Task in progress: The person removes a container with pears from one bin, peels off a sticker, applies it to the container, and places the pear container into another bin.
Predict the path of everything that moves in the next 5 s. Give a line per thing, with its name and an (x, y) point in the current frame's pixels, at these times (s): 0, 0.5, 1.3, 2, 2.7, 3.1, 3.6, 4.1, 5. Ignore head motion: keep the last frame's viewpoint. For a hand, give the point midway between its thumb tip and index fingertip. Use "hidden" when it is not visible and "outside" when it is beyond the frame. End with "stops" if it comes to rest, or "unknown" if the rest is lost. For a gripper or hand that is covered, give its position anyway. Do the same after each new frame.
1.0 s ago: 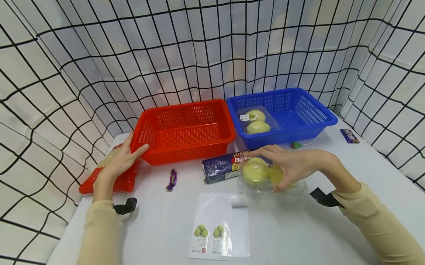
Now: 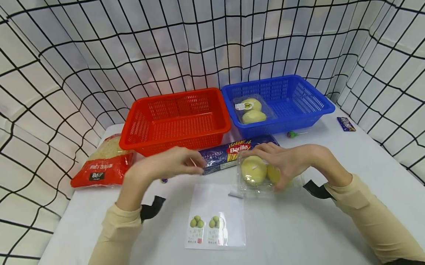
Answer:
white sticker with pear picture: (236, 194) hidden hidden hidden hidden (257, 155) (256, 157) (259, 164) (261, 179)
left hand: (195, 171) (206, 204) (207, 204) (207, 202) (207, 203) (201, 204) (231, 168) (239, 171) (239, 170)
right hand: (248, 172) (221, 189) (223, 190) (220, 194) (227, 178) (245, 159) (248, 161) (255, 170) (257, 182)

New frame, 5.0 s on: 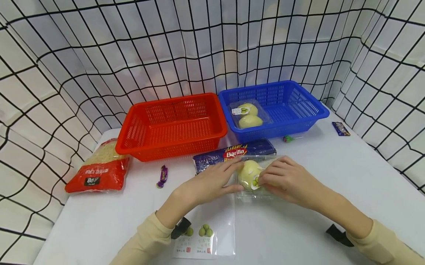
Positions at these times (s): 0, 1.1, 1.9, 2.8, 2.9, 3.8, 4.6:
left hand: (235, 174) (233, 171) (167, 129) unknown
right hand: (254, 186) (253, 188) (254, 119) unknown

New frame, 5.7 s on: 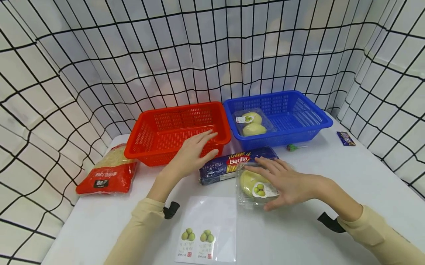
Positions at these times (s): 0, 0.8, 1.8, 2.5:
clear plastic container of pears: (267, 185) (274, 186) (292, 108) (291, 117)
white sticker with pear picture: (264, 190) (273, 194) (284, 94) (282, 110)
left hand: (210, 142) (226, 149) stops
right hand: (246, 185) (254, 184) (274, 90) (276, 105)

